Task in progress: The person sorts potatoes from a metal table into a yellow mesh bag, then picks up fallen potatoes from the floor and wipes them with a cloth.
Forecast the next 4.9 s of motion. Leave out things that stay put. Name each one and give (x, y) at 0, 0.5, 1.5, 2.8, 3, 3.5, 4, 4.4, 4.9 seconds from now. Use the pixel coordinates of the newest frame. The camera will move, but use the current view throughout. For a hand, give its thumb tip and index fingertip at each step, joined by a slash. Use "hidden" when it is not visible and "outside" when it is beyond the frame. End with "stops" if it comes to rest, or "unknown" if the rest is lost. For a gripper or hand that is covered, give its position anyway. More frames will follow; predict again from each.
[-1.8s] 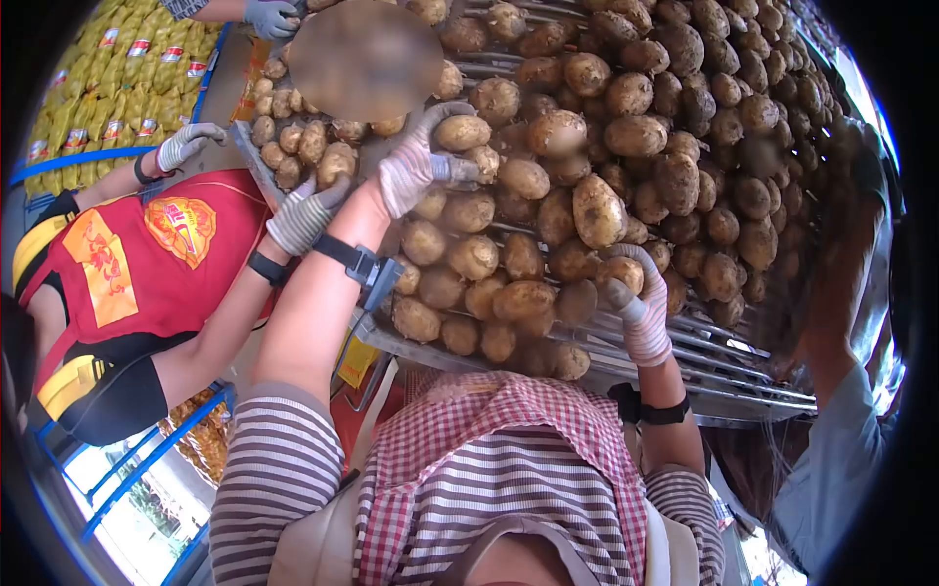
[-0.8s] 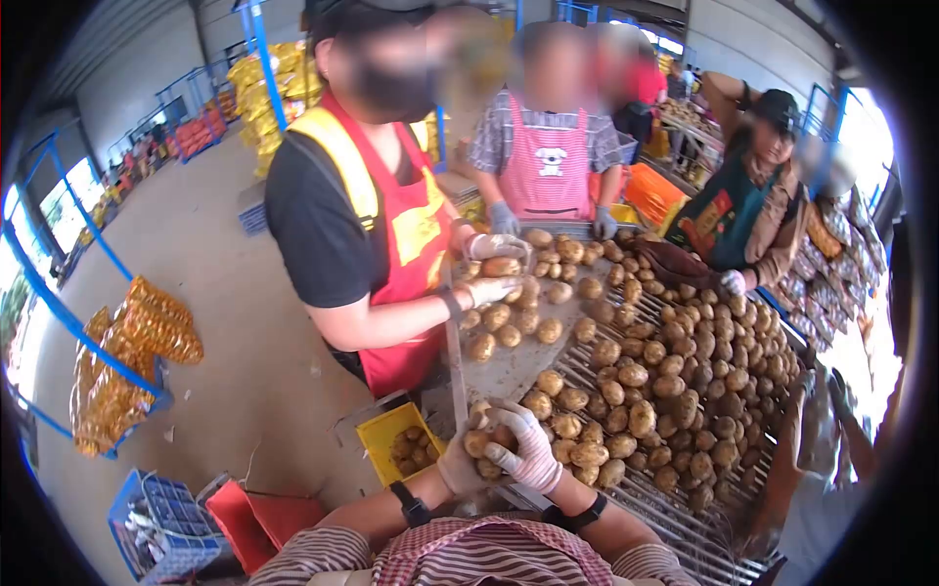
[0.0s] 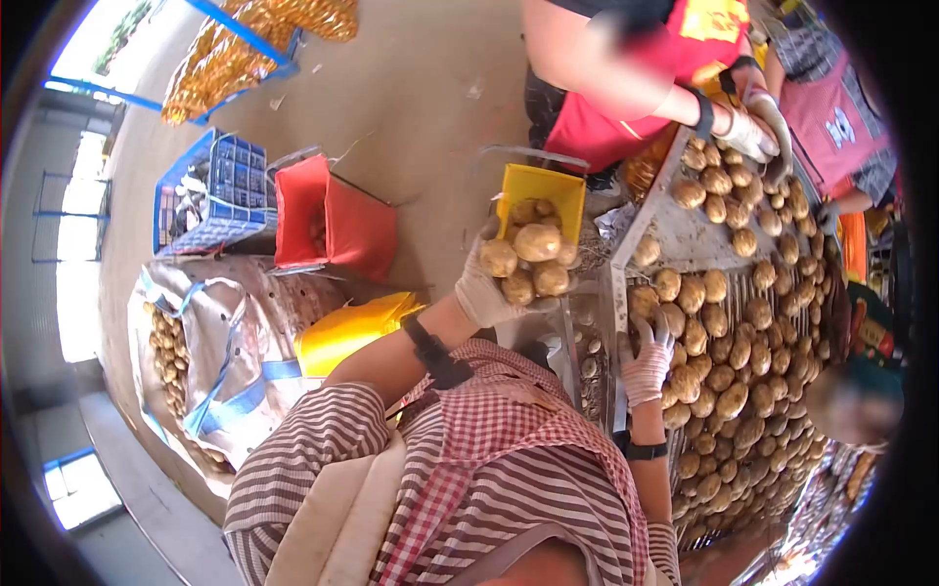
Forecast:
handful of small potatoes: (528, 261) (299, 206) hidden hidden hidden hidden hidden hidden hidden
handful of small potatoes: hidden hidden (686, 281) (664, 270) (667, 266) (672, 268) (674, 268) (697, 300) (701, 308)
left hand: (495, 212)/(553, 227) (281, 207)/(299, 196) (680, 292)/(689, 278) (674, 243)/(675, 265) (679, 240)/(678, 261) (681, 238)/(682, 262) (682, 239)/(684, 264) (716, 273)/(710, 301) (722, 285)/(721, 312)
right hand: (624, 338)/(637, 316) (621, 333)/(636, 313) (675, 426)/(691, 420) (716, 305)/(735, 284) (756, 335)/(773, 332) (778, 363)/(786, 335) (774, 353)/(783, 345) (747, 334)/(771, 317) (780, 349)/(781, 346)

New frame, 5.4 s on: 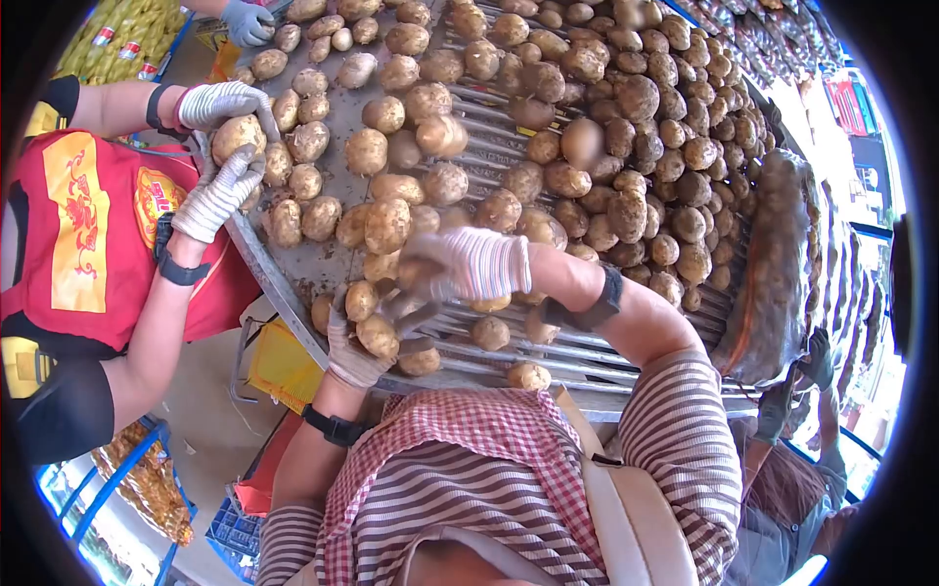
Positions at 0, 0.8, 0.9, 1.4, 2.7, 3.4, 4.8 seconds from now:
handful of small potatoes: (373, 327) (380, 315) (378, 309) (362, 318) (366, 384) (339, 380) hidden
left hand: (335, 284)/(395, 279) (335, 277)/(392, 269) (330, 277)/(390, 264) (314, 279)/(371, 266) (312, 363)/(367, 349) (283, 371)/(326, 351) (273, 504)/(275, 488)
right hand: (425, 283)/(409, 254) (548, 71)/(545, 64) (549, 67)/(546, 63) (537, 82)/(514, 56) (421, 84)/(395, 49) (357, 144)/(345, 132) (296, 303)/(289, 292)

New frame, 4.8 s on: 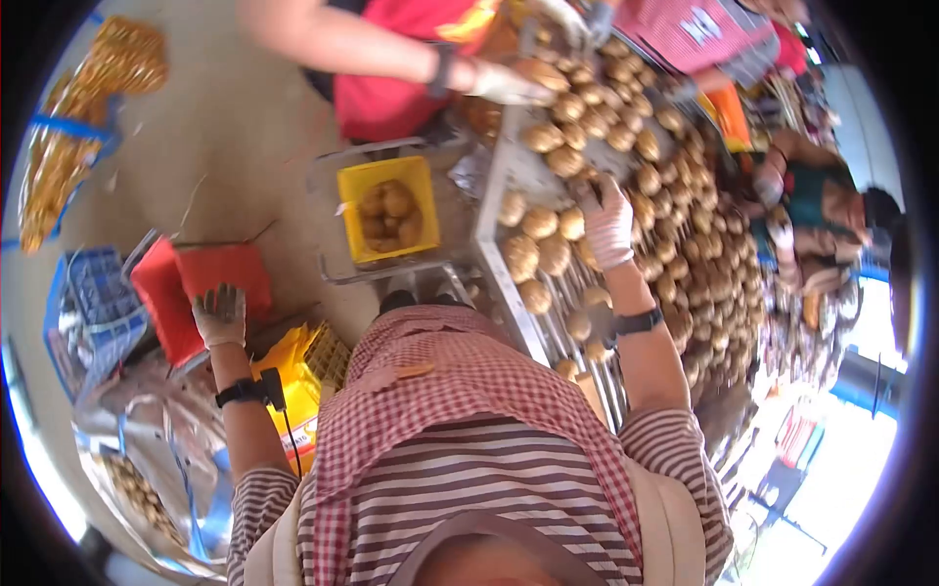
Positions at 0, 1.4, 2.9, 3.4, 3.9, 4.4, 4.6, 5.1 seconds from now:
round speckled potato: hidden (555, 254) (581, 268) (564, 282) (565, 264) (418, 224) hidden hidden
oval yellow potato: hidden (625, 282) (630, 276) (593, 265) (587, 234) (418, 196) hidden hidden
large lumpy potato: hidden (635, 264) (635, 264) (635, 264) (653, 263) (638, 294) (625, 291) (586, 297)
left hand: (196, 295)/(210, 284) (538, 236)/(554, 208) (607, 230)/(609, 255) (600, 234)/(602, 270) (582, 204)/(603, 242) (419, 179)/(427, 197) (470, 201)/(459, 199) (598, 290)/(602, 265)
right hand: (580, 189)/(582, 179) (626, 318)/(642, 305) (655, 268)/(628, 254) (643, 298)/(661, 286) (677, 269)/(652, 245) (674, 301)/(639, 273) (666, 294)/(629, 270) (629, 326)/(640, 314)

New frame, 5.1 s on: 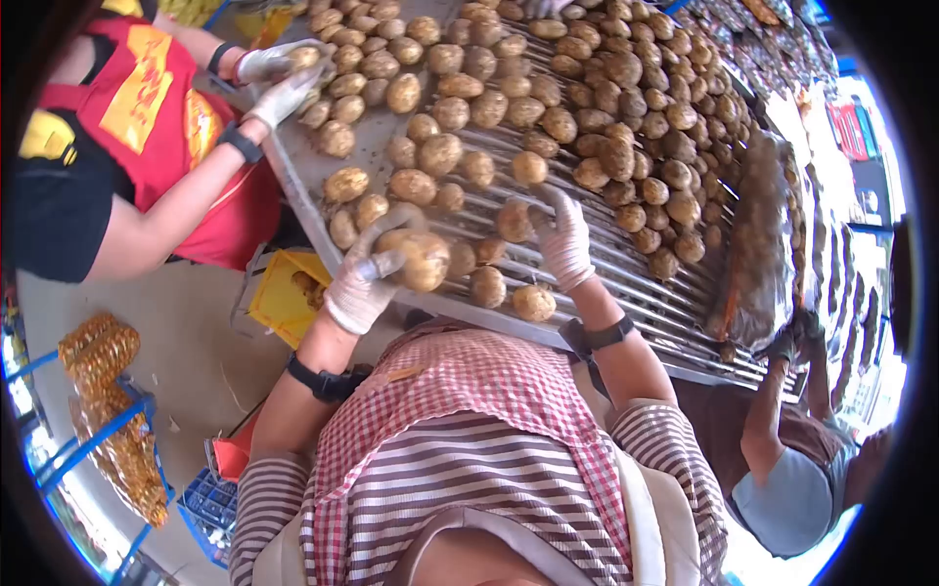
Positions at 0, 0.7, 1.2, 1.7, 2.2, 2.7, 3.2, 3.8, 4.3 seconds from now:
large lumpy potato: (415, 258) (466, 248) (409, 227) (384, 189) (365, 113) (365, 113) (365, 113) hidden hidden
pair of small potatoes: hidden hidden (453, 194) (453, 194) (456, 193) (432, 172) (387, 227) (270, 433) (247, 496)
small round brown potato: hidden hidden (527, 219) (527, 219) (527, 219) (496, 238) (466, 255) (313, 378) (277, 401)
left hand: (396, 255)/(404, 215) (485, 279)/(467, 199) (379, 200)/(422, 204) (354, 179)/(382, 186) (456, 224)/(458, 189) (410, 159)/(449, 170) (356, 198)/(391, 197) (243, 424)/(267, 395) (247, 501)/(249, 487)
right hand: (529, 216)/(529, 193) (511, 216)/(510, 212) (528, 222)/(535, 190) (463, 267)/(453, 244) (486, 265)/(474, 244) (489, 236)/(477, 215) (464, 258)/(469, 251) (289, 369)/(291, 363) (283, 423)/(271, 408)

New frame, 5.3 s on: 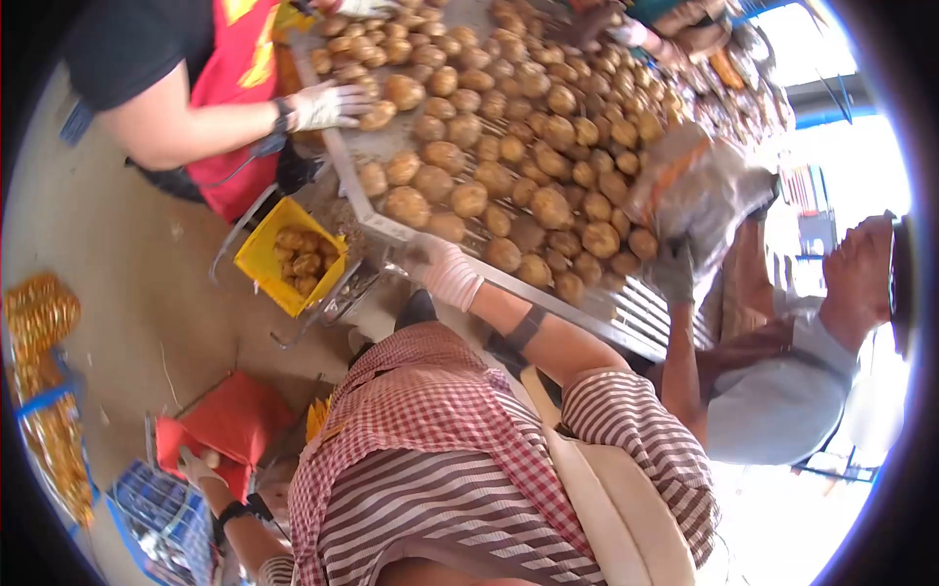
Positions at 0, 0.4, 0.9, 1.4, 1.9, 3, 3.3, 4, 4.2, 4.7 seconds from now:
large oblong potato: hidden hidden hidden hidden hidden (641, 122) (641, 122) (640, 125) (673, 154) (638, 201)
left hand: (183, 439)/(183, 445) (306, 262)/(296, 241) (431, 202)/(436, 170) (424, 189)/(427, 158) (436, 206)/(445, 175) (564, 159)/(563, 131) (626, 136)/(630, 107) (643, 142)/(647, 111) (669, 178)/(685, 142) (644, 164)/(653, 197)
right hand: (407, 265)/(405, 252) (576, 304)/(596, 288) (578, 303)/(593, 288) (578, 317)/(586, 309) (457, 447)/(460, 453) (602, 307)/(608, 298) (608, 309)/(614, 302) (607, 306)/(612, 298) (606, 305)/(612, 297) (621, 289)/(635, 282)

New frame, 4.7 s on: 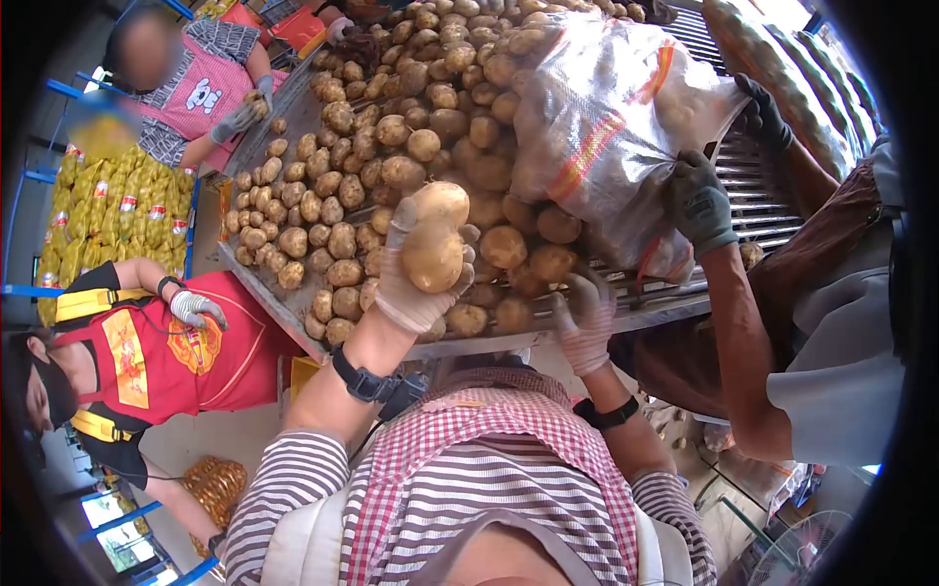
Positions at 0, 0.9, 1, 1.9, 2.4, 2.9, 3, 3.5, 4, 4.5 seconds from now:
large oblong potato: (434, 237) (337, 368) (338, 369) hidden hidden hidden hidden hidden hidden hidden
large round potato: hidden hidden hidden hidden hidden (423, 121) (404, 127) (367, 186) (375, 209) (368, 222)
left hand: (394, 201)/(454, 209) (302, 336)/(338, 327) (312, 345)/(340, 337) (283, 497)/(262, 486) (317, 435)/(310, 427) (384, 205)/(372, 169) (397, 196)/(383, 161) (345, 170)/(364, 169) (364, 193)/(370, 184) (341, 206)/(368, 199)
right hand: (554, 299)/(570, 277) (338, 402)/(337, 336) (327, 397)/(333, 349) (397, 311)/(396, 303) (507, 123)/(485, 106) (424, 129)/(432, 100) (406, 135)/(409, 110) (367, 208)/(370, 169) (378, 231)/(368, 195) (442, 109)/(424, 92)

